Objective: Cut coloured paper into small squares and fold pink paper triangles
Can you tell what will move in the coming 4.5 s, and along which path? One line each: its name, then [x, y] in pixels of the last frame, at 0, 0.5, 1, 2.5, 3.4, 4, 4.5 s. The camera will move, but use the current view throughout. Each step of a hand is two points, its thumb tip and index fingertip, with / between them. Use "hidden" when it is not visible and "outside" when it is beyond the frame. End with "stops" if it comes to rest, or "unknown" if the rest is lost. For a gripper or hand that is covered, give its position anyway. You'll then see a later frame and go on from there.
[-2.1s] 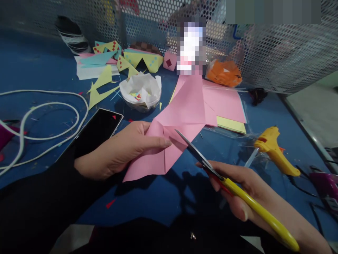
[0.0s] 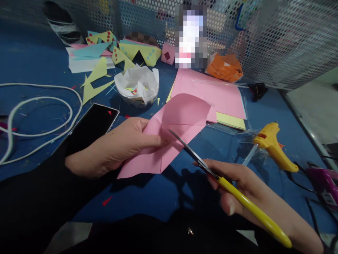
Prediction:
folded pink paper triangle: [167, 133] [168, 130] [167, 131] [164, 138] [162, 143] [160, 140] [155, 142]
scissors with red and yellow handles: [221, 180] [220, 181] [217, 181] [211, 179] [211, 180] [212, 179] [226, 125]
left hand: [169, 144]/[162, 149] [170, 144]/[160, 146] [167, 143]/[160, 144] [168, 138]/[172, 132] [169, 138]/[170, 135] [166, 127]/[163, 134] [165, 122]/[159, 131]
right hand: [212, 201]/[196, 184] [208, 200]/[198, 185] [203, 193]/[201, 185] [197, 194]/[194, 178] [198, 189]/[201, 185] [201, 189]/[199, 178] [219, 131]/[221, 119]

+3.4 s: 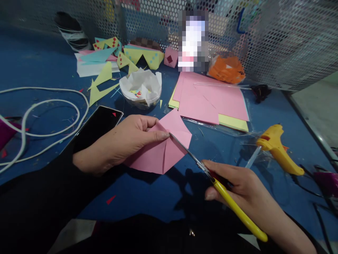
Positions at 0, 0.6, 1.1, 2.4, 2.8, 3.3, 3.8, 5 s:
folded pink paper triangle: [165, 143] [162, 141] [157, 142] [167, 175] [172, 171] [173, 166] stops
scissors with red and yellow handles: [213, 181] [214, 180] [226, 126] [210, 109] stops
left hand: [171, 139]/[173, 136] [168, 128]/[166, 135] [168, 123]/[162, 132] [159, 167]/[163, 159] [177, 170]/[172, 170] [173, 163]/[169, 170] [175, 163]/[169, 168] [174, 161]/[169, 166]
right hand: [200, 189]/[203, 186] [203, 190]/[201, 179] [220, 132]/[223, 121] [186, 175]/[181, 170] [191, 166]/[187, 167] [189, 160]/[190, 165] [194, 162]/[193, 164] [190, 160]/[191, 163]

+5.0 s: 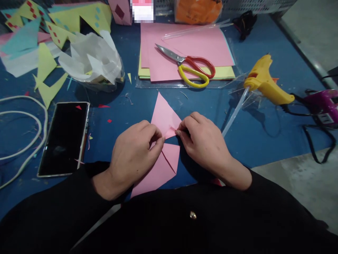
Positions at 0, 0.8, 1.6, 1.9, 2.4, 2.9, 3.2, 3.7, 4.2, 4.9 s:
folded pink paper triangle: [165, 140] [164, 138] [163, 140] [164, 143] [157, 149] [160, 152] [164, 146] [164, 142] [161, 139] [174, 144]
left hand: [161, 135]/[157, 141] [159, 149]/[165, 143] [155, 153]/[164, 140] [157, 151]/[166, 139] [138, 142]/[150, 131] [154, 139]/[150, 142] [168, 170]/[158, 159] [177, 175]/[177, 159] [177, 170]/[172, 163] [159, 174]/[157, 162]
right hand: [178, 129]/[181, 131] [178, 157]/[170, 137] [174, 167]/[175, 135] [181, 159]/[176, 135] [175, 158]/[172, 133] [179, 156]/[173, 135] [181, 150]/[176, 144] [183, 144]/[178, 139] [179, 136]/[178, 139] [205, 141]/[195, 140]

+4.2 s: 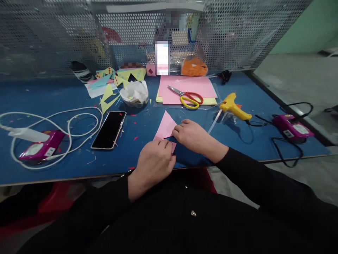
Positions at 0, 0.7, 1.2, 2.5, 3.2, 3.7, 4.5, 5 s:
left hand: [173, 154]/[170, 151] [161, 141]/[161, 134] [164, 147]/[165, 145] [155, 139]/[153, 146] [146, 141]/[149, 140] [153, 144]/[152, 149] [158, 152]/[163, 140] [159, 152]/[163, 139]
right hand: [177, 135]/[177, 137] [190, 133]/[186, 136] [181, 147]/[180, 151] [166, 137]/[163, 135] [167, 137]/[163, 135] [166, 137]/[163, 135] [172, 125]/[168, 125] [165, 159]/[164, 141]

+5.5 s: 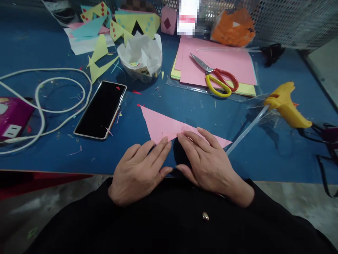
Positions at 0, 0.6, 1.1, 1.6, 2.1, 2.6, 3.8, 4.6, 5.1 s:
folded pink paper triangle: [174, 130] [175, 131] [175, 130] [175, 130] [182, 133] [185, 136] [188, 134] [184, 133] [183, 134]
yellow hot glue gun: [284, 102] [284, 102] [284, 102] [284, 102] [284, 102] [284, 102] outside [210, 155] [209, 156]
left hand: [170, 165]/[172, 144] [164, 163]/[167, 141] [180, 167]/[174, 140] [177, 167]/[173, 140] [188, 168]/[179, 139] [186, 163]/[184, 138] [178, 140]/[182, 132] [171, 131]/[170, 130] [171, 132]/[171, 131]
right hand: [176, 165]/[177, 138] [177, 165]/[178, 138] [177, 165]/[178, 138] [181, 159]/[177, 137] [190, 172]/[187, 150] [213, 167]/[206, 143] [328, 102]/[306, 100] [199, 159]/[198, 156] [195, 158]/[198, 157]

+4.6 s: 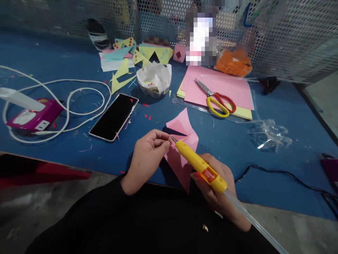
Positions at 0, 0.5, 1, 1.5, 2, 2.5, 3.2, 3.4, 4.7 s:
yellow hot glue gun: [203, 168] [203, 168] [203, 167] [202, 168] [201, 167] [216, 166] [280, 125] [278, 125] [290, 133]
left hand: [171, 141]/[171, 140] [171, 142]/[171, 141] [172, 142]/[171, 141] [171, 142]/[170, 141] [172, 141]/[170, 140] [172, 142]/[169, 141] [165, 147]/[173, 145] [165, 151]/[174, 151] [165, 171]/[174, 155]
right hand: [193, 170]/[192, 167] [190, 168]/[192, 168] [192, 167]/[194, 169] [193, 166]/[195, 168] [192, 167]/[195, 168] [203, 166]/[203, 164] [274, 131]/[277, 131] [274, 133]/[273, 132] [186, 165]/[174, 148]

